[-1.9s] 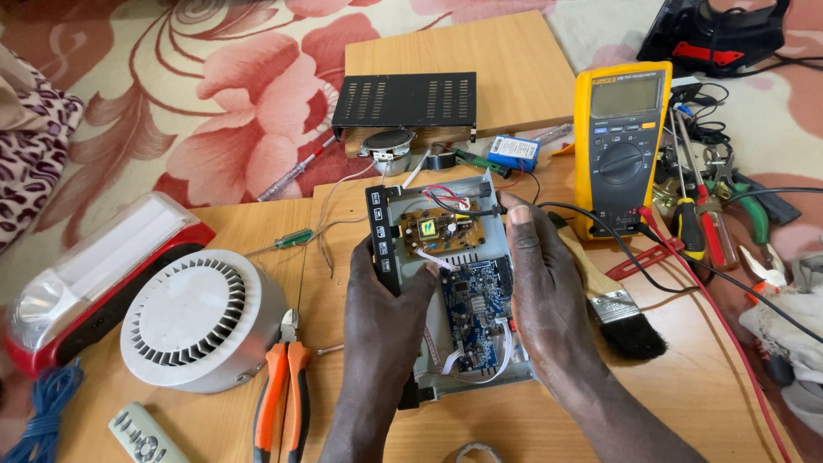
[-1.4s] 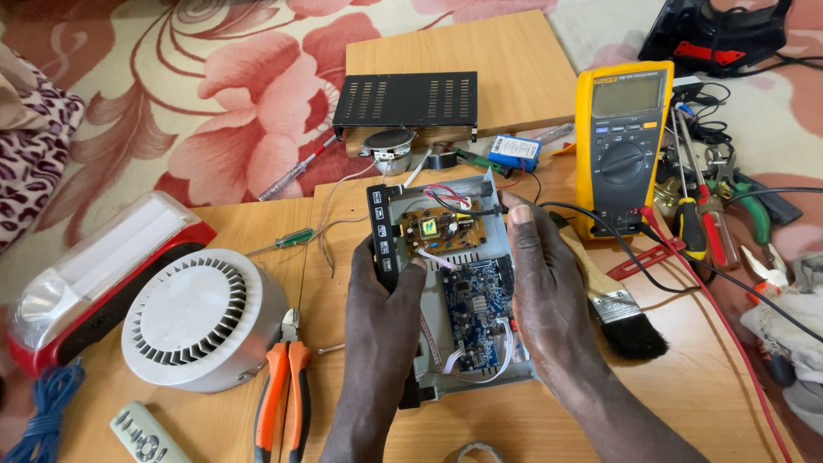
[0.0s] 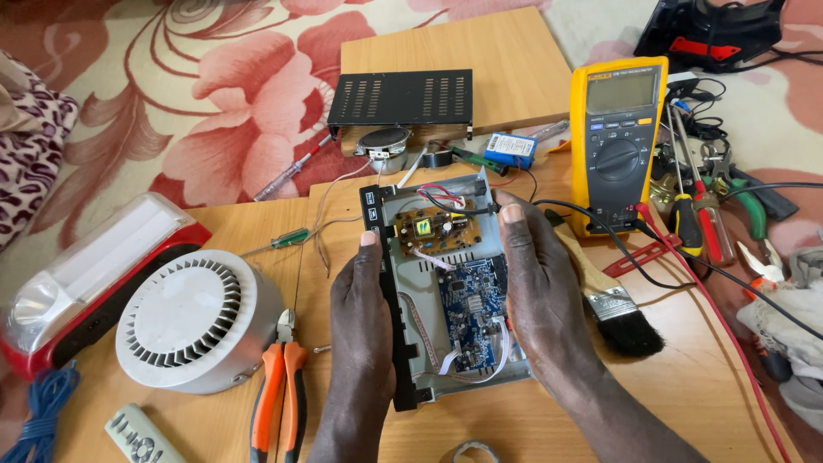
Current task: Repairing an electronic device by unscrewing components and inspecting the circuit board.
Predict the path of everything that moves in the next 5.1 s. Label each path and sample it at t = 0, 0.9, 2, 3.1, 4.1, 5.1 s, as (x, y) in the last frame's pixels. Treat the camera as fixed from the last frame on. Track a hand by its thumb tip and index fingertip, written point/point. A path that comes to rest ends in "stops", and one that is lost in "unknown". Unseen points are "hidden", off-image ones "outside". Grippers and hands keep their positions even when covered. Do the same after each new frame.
left hand: (366, 235)/(381, 288) (367, 234)/(403, 270) (382, 231)/(405, 276) (389, 232)/(400, 284) (363, 233)/(402, 255) (364, 229)/(394, 217)
right hand: (514, 214)/(490, 193) (416, 318)/(413, 298) (431, 317)/(424, 302) (446, 343)/(439, 307) (490, 242)/(522, 200) (506, 233)/(500, 271)

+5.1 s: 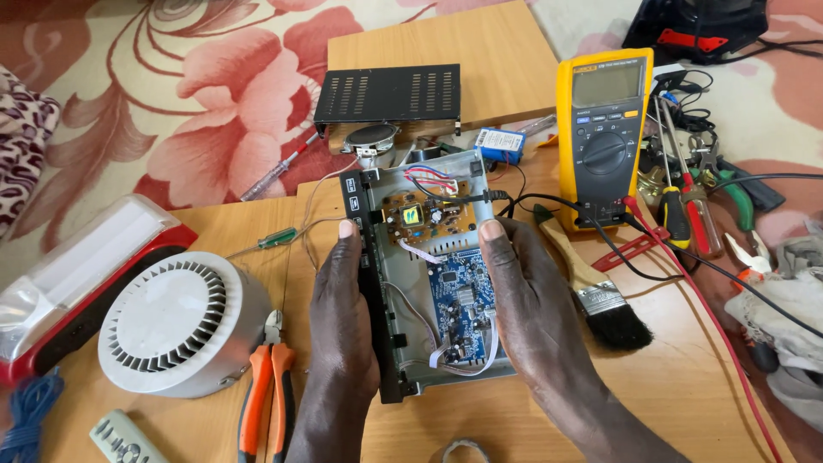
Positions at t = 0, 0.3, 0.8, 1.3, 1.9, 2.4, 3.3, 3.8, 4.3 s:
open set-top box with circuit boards: (427, 274) (413, 268) (431, 260) (433, 259) (425, 258) (418, 255) (408, 254) (403, 261) (411, 269)
left hand: (349, 228)/(381, 215) (333, 228)/(368, 207) (345, 228)/(395, 218) (348, 228)/(398, 224) (350, 229)/(390, 273) (344, 228)/(373, 277) (333, 224)/(378, 249) (318, 227)/(366, 240) (331, 232)/(373, 258)
right hand: (493, 230)/(489, 268) (478, 234)/(457, 222) (499, 226)/(484, 249) (511, 226)/(490, 208) (482, 241)/(493, 221) (498, 226)/(478, 233) (489, 232)/(474, 216) (481, 235)/(472, 224) (475, 238)/(469, 230)

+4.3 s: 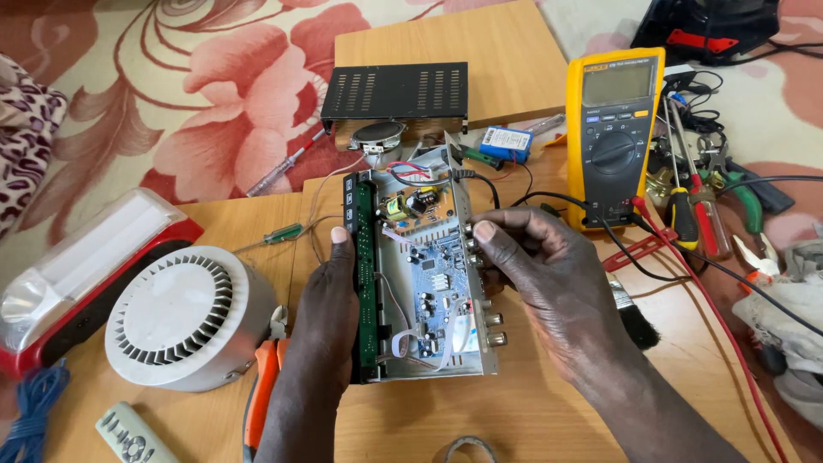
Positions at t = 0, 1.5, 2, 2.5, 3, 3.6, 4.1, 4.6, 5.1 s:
open set-top box with circuit boards: (417, 265) (420, 253) (419, 254) (421, 254) (422, 254) (421, 254) (421, 254) (416, 252) (394, 244)
left hand: (337, 227)/(378, 254) (341, 232)/(373, 238) (345, 232)/(376, 231) (346, 233)/(378, 229) (348, 232)/(376, 224) (348, 233)/(379, 226) (349, 233)/(380, 230) (350, 227)/(359, 264) (323, 224)/(341, 235)
right hand: (482, 235)/(476, 227) (496, 230)/(489, 220) (496, 230)/(488, 223) (495, 231)/(487, 221) (495, 231)/(487, 222) (495, 232)/(487, 222) (495, 230)/(487, 221) (503, 226)/(483, 220) (496, 224)/(479, 240)

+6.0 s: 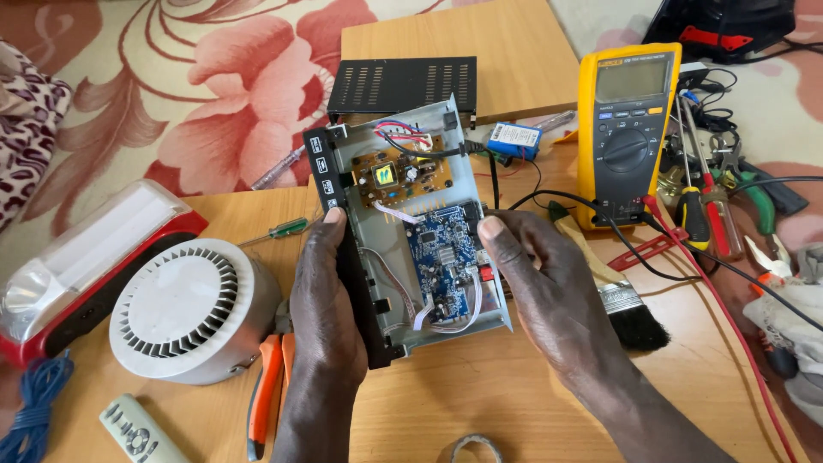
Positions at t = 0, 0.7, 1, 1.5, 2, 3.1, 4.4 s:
open set-top box with circuit boards: (406, 231) (393, 237) (399, 240) (416, 240) (415, 234) (418, 245) (401, 221)
left hand: (330, 217)/(356, 210) (319, 209)/(344, 204) (325, 206)/(356, 206) (381, 213)/(386, 222) (398, 229)/(386, 229) (399, 231)/(395, 226) (421, 241)/(383, 212)
right hand: (489, 229)/(476, 240) (464, 308)/(450, 307) (449, 297)/(459, 291) (443, 282)/(474, 274) (447, 300)/(460, 286) (431, 325)/(406, 307) (449, 254)/(470, 189)

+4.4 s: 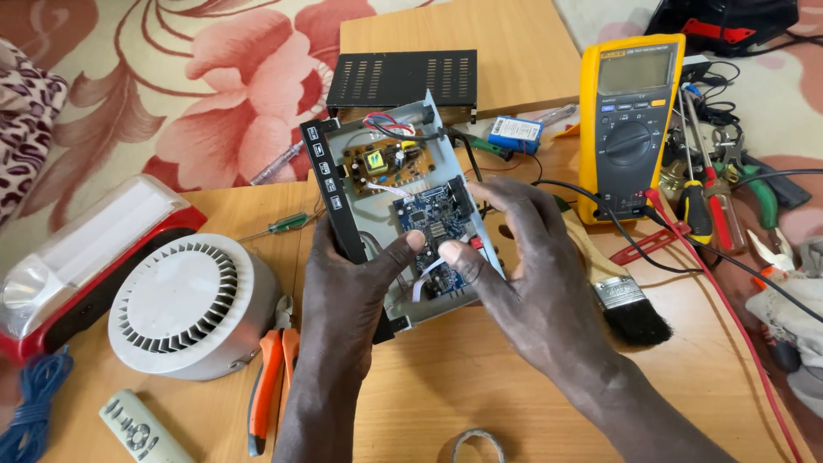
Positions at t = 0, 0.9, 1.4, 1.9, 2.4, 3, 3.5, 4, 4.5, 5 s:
open set-top box with circuit boards: (401, 215) (384, 183) (349, 168) (350, 172) (353, 173) (347, 171) (358, 177) (355, 169) (367, 163) (356, 165)
paintbrush with green-tipped wooden handle: (607, 275) (607, 275) (565, 214) (578, 287) (531, 241) (504, 230) (556, 214) (464, 271) (498, 228) (541, 214)
left hand: (422, 236)/(383, 206) (449, 251)/(385, 194) (408, 237)/(356, 191) (397, 240)/(347, 229) (400, 243)/(355, 205) (396, 240)/(348, 212) (404, 247)/(360, 215) (406, 243)/(345, 216) (410, 249)/(358, 210) (400, 247)/(347, 216)
right hand: (450, 248)/(472, 183) (486, 212)/(464, 155) (555, 226)/(560, 222) (553, 248)/(553, 243) (525, 221)/(541, 226) (484, 216)/(481, 231) (565, 172)/(538, 206) (435, 264)/(452, 249) (469, 214)/(474, 245) (537, 186)/(509, 211)

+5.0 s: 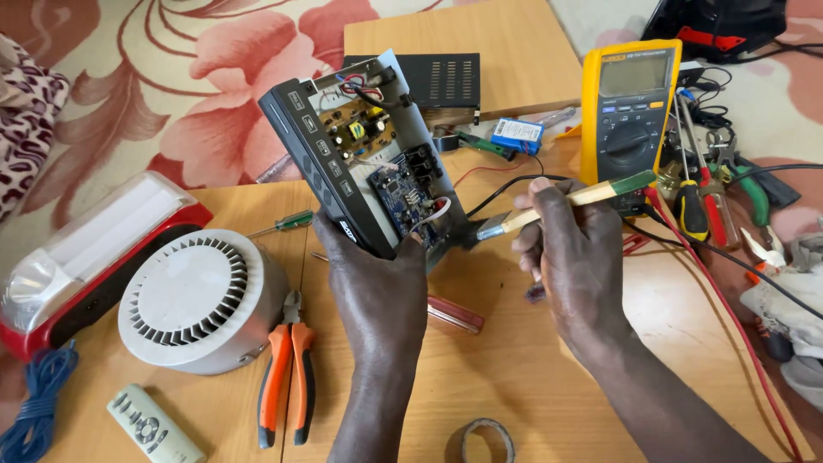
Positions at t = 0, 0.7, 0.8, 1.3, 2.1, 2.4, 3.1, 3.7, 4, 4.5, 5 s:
paintbrush with green-tipped wooden handle: (547, 210) (501, 216) (501, 214) (505, 212) (478, 258) (512, 226) (511, 228) (479, 257) (488, 253) (457, 265) (492, 229)
left hand: (408, 242)/(356, 212) (412, 240)/(356, 202) (412, 237)/(354, 205) (413, 238)/(361, 204) (411, 230)/(363, 199) (410, 233)/(366, 207) (401, 234)/(356, 207) (403, 235)/(348, 199) (401, 236)/(344, 202) (400, 238)/(338, 201) (401, 235)/(345, 199)
right hand: (542, 183)/(514, 208) (469, 211)/(471, 239) (469, 206)/(468, 236) (479, 198)/(468, 226) (443, 251)/(457, 246) (483, 211)/(469, 233) (494, 218)/(492, 206) (440, 262)/(452, 245) (455, 249)/(455, 254) (425, 263)/(437, 258) (474, 215)/(447, 247)

